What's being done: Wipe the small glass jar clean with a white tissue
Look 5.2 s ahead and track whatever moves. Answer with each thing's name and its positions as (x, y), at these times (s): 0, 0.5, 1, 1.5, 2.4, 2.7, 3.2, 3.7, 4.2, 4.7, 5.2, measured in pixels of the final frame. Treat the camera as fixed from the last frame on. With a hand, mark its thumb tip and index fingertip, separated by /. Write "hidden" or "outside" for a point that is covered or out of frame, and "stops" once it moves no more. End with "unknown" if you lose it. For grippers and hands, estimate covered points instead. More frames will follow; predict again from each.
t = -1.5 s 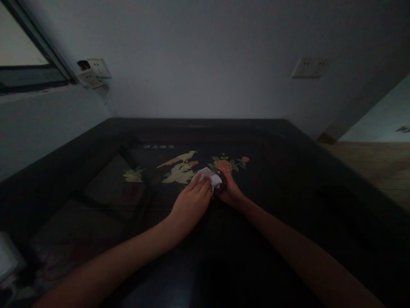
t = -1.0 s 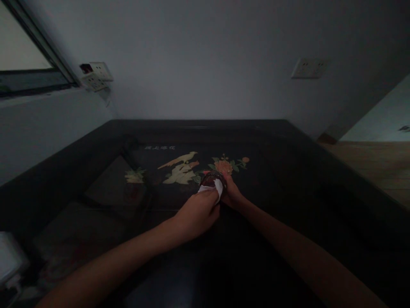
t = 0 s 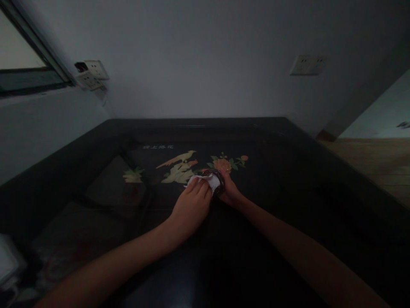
white tissue: (208, 181) (215, 187) (208, 185) (206, 185) (210, 187) (206, 182) (212, 189) (212, 188) (208, 186) (214, 189) (208, 189)
left hand: (209, 199)/(213, 191) (224, 208)/(225, 201) (211, 203)/(214, 196) (214, 210)/(215, 193) (210, 205)/(213, 201) (206, 201)/(212, 190) (222, 211)/(223, 202) (219, 212)/(219, 205) (209, 201)/(211, 198) (226, 207)/(225, 200) (212, 216)/(213, 202)

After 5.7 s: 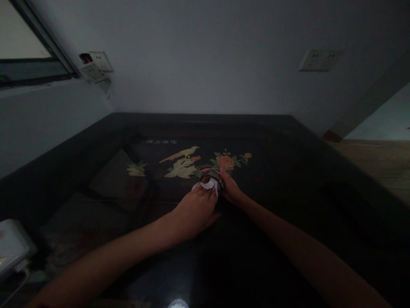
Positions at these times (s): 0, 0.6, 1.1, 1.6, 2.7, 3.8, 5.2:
white tissue: (209, 185) (216, 183) (210, 178) (217, 184) (213, 182) stops
left hand: (218, 214)/(217, 195) (226, 207)/(224, 198) (210, 198)/(213, 185) (229, 211)/(230, 194) (220, 212)/(223, 191) (212, 198)/(215, 185) (210, 198)/(214, 187)

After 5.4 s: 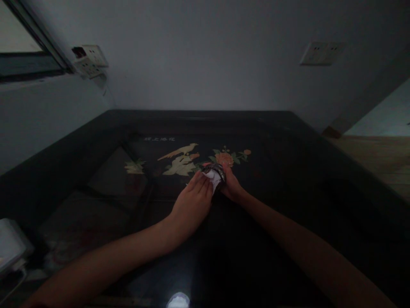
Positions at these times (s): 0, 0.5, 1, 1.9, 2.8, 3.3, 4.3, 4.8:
left hand: (210, 198)/(213, 183) (226, 206)/(223, 198) (214, 205)/(217, 191) (228, 211)/(224, 201) (212, 197)/(213, 195) (218, 202)/(215, 197) (208, 187)/(207, 188) (215, 184)/(213, 187)

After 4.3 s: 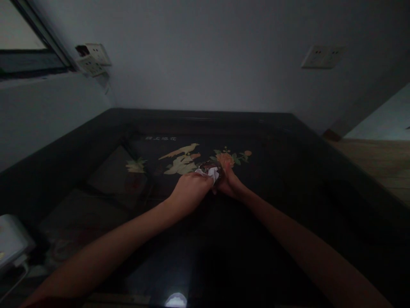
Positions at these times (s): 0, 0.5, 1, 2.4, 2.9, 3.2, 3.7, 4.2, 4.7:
white tissue: (211, 175) (212, 175) (216, 177) (212, 180) (213, 175) (217, 179) (214, 178) (213, 176) (219, 175)
left hand: (209, 187)/(208, 188) (217, 184)/(214, 187) (218, 198)/(219, 189) (213, 206)/(219, 189) (206, 193)/(217, 181) (224, 204)/(228, 189) (210, 193)/(217, 188) (205, 188)/(217, 183) (221, 186)/(226, 191)
right hand: (225, 160)/(205, 170) (222, 164)/(211, 160) (224, 160)/(210, 165) stops

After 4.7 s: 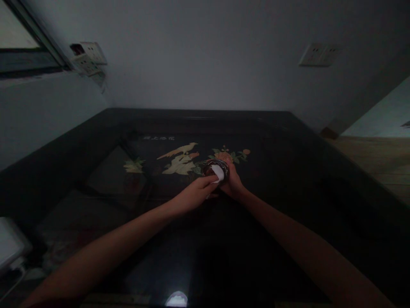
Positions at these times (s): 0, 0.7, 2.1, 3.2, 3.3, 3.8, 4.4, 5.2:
white tissue: (218, 174) (209, 172) (212, 177) (211, 175) (212, 176) (219, 182) (214, 175) (220, 181)
left hand: (219, 184)/(224, 189) (204, 185)/(213, 179) (210, 191)/(216, 187) (205, 190)/(213, 181) (205, 191)/(214, 181) (223, 197)/(228, 194) (206, 191)/(217, 181) (223, 206)/(227, 196)

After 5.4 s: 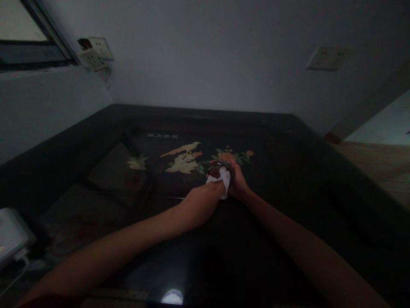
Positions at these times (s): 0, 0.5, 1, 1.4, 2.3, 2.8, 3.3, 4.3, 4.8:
left hand: (216, 196)/(223, 194) (209, 191)/(222, 182) (221, 191)/(232, 181) (215, 193)/(224, 189) (214, 187)/(218, 182) (221, 192)/(222, 188) (216, 188)/(223, 178) (219, 185)/(226, 182) (213, 186)/(219, 181)

